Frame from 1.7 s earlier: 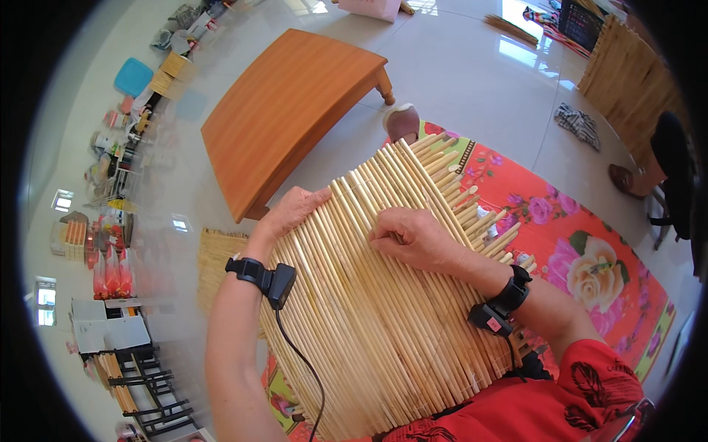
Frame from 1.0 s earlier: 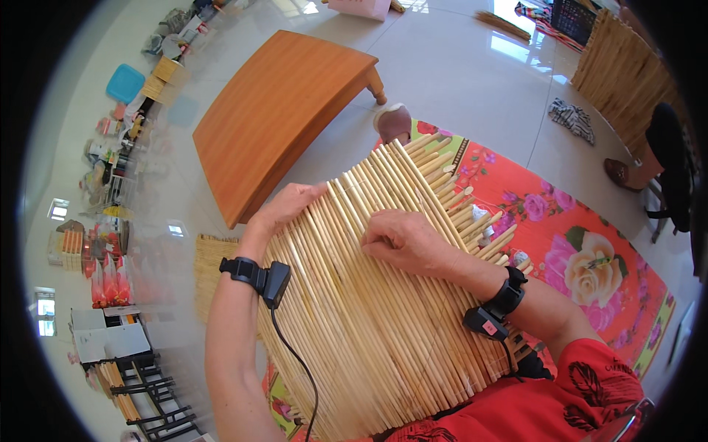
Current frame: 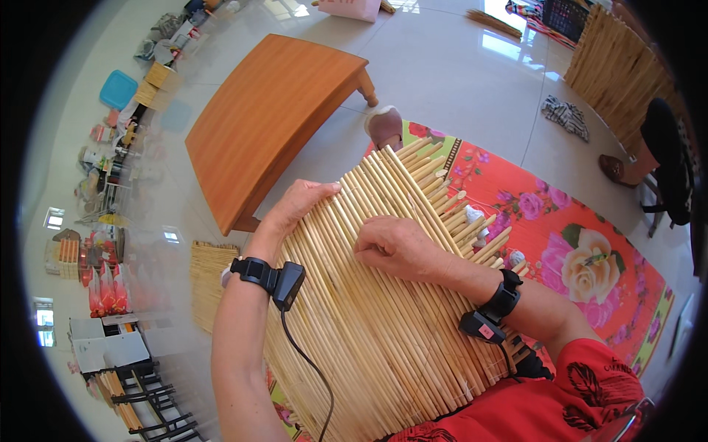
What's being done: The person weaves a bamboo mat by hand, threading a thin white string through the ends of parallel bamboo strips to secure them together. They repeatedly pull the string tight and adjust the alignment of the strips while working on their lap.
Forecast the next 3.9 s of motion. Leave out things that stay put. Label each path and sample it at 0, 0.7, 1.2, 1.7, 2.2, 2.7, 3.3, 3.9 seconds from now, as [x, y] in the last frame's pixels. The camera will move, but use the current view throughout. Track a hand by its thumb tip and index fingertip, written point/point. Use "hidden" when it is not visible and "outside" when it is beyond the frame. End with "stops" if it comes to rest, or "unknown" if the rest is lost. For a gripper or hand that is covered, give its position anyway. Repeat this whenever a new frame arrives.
bamboo strip mat with protruding ends: [382, 298] [379, 304] [373, 311] [373, 306] [365, 310] [370, 308] [377, 306] [395, 308]
left hand: [337, 185]/[340, 198] [309, 220]/[307, 231] [307, 226]/[304, 240] [309, 219]/[309, 235] [267, 235]/[277, 246] [281, 250]/[282, 262] outside/[526, 436] [446, 433]/[438, 417]
right hand: [362, 255]/[367, 251] [363, 252]/[365, 249] [365, 259]/[366, 255] [412, 261]/[418, 256] [417, 259]/[425, 257] [418, 257]/[426, 253] [414, 246]/[424, 243] [410, 233]/[412, 227]

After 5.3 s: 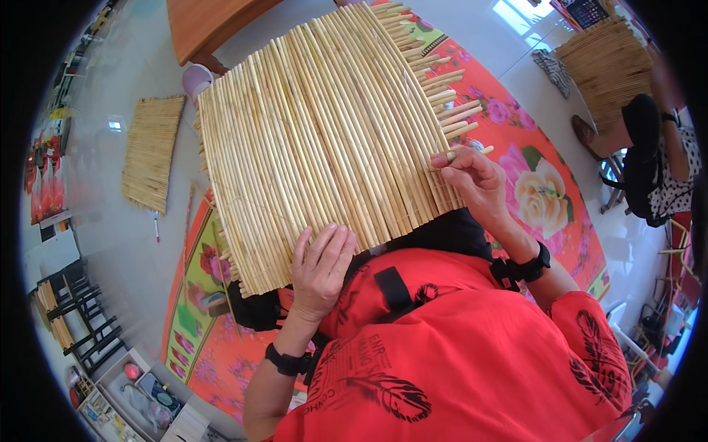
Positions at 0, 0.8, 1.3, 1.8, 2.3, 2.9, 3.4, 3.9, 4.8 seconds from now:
bamboo strip mat with protruding ends: [323, 144] [318, 140] [325, 142] [325, 143] [325, 136] [319, 124] [335, 117] [318, 111] [316, 113]
left hand: [346, 253]/[351, 234] [367, 250]/[372, 224] [357, 252]/[363, 227] [306, 282]/[320, 267] [291, 246]/[301, 236] [313, 236]/[318, 224] [273, 210]/[290, 209] [224, 194]/[240, 194] [242, 194]/[255, 196]
right hand: [447, 171]/[449, 175] [445, 174]/[449, 179] [464, 164]/[467, 165] [459, 160]/[462, 161] [464, 146]/[465, 149] [464, 139]/[463, 144] [450, 157]/[452, 159] [401, 214]/[408, 210] [483, 165]/[482, 169]

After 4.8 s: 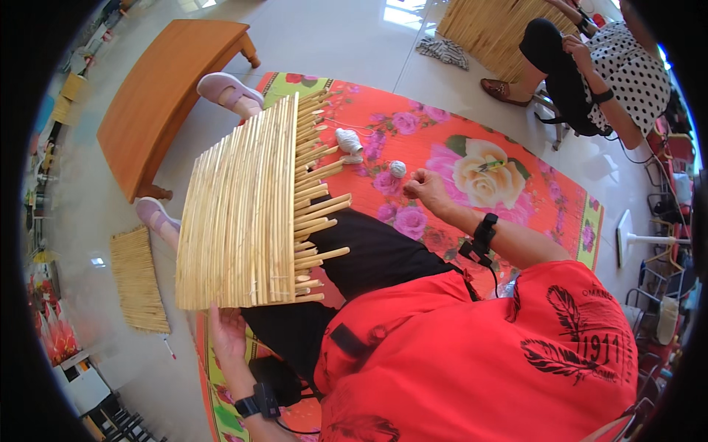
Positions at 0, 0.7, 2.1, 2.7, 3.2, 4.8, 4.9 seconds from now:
bamboo strip mat with protruding ends: [246, 208] [254, 222] [244, 212] stops
small round ball of white string: [397, 169] hidden [346, 265] [362, 247] [366, 241] [417, 199] [423, 217]
length of thin white string: hidden hidden hidden hidden hidden [251, 356] [337, 355]
left hand: [209, 304]/[222, 301] [189, 324]/[188, 320] [360, 297]/[334, 274] [355, 265]/[345, 257] [341, 252]/[337, 252] outside outside
right hand: [405, 184]/[406, 187] [392, 181]/[388, 177] [349, 256]/[350, 257] [368, 227]/[369, 235] [376, 219]/[376, 231] [427, 184]/[424, 187] [433, 183]/[430, 186]

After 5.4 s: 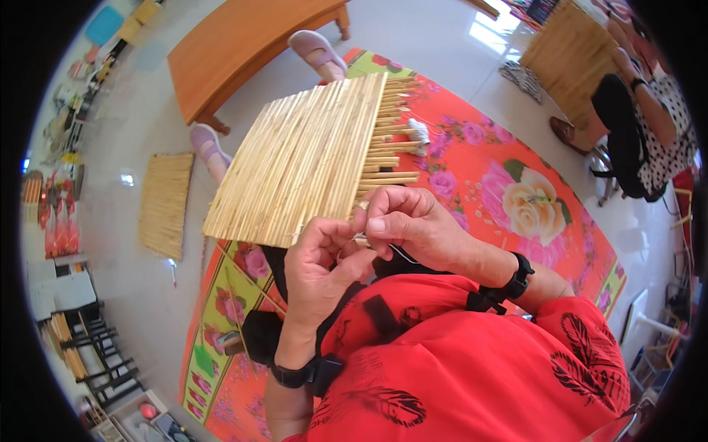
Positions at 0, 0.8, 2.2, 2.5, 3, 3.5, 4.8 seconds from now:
length of thin white string: [363, 241] [315, 288] [315, 318] [305, 312] [259, 293] [265, 323] [333, 283]
left hand: [361, 246]/[350, 232] [286, 284]/[285, 287] [301, 323]/[304, 328] [296, 314]/[301, 319] [270, 293]/[271, 296] [276, 278]/[279, 277] [316, 266]/[297, 249]
right hand: [378, 218]/[379, 226] [334, 293]/[331, 288] outside outside outside outside [304, 245]/[308, 253]

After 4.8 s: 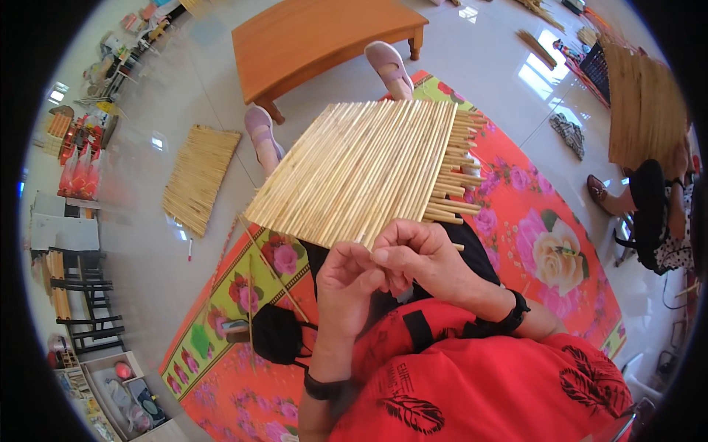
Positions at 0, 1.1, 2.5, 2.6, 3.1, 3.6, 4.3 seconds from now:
left hand: [381, 274]/[364, 254] [368, 251]/[372, 234] [241, 343]/[274, 280] [238, 339]/[265, 267] [238, 336]/[217, 261] [336, 191]/[328, 167] [367, 222]/[358, 194]
right hand: [378, 251]/[379, 260] [385, 234]/[385, 239] [410, 255]/[412, 260] stops

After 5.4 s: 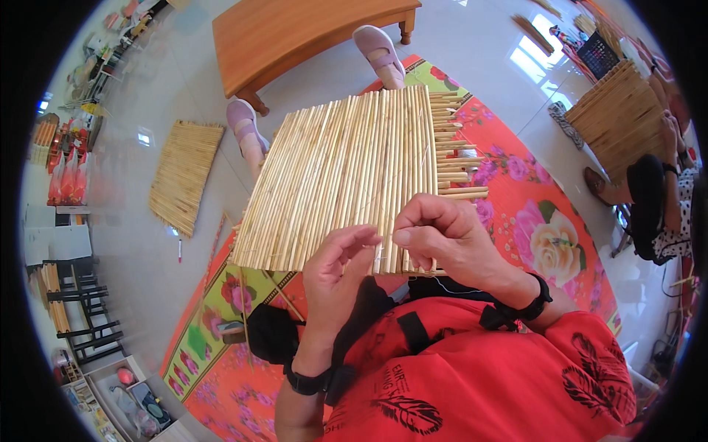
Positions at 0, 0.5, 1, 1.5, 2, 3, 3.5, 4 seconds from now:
left hand: [372, 252]/[369, 231] [370, 268]/[367, 267] [375, 271]/[374, 256] [379, 271]/[381, 261] [385, 275]/[386, 261] [390, 280]/[389, 267] [393, 281]/[389, 268] unknown
right hand: [398, 233]/[400, 240] [379, 265]/[382, 273] [383, 252]/[384, 258] [390, 263]/[393, 262] [389, 273]/[400, 268] [395, 270]/[404, 274] [391, 279]/[400, 274] [389, 278]/[400, 274]

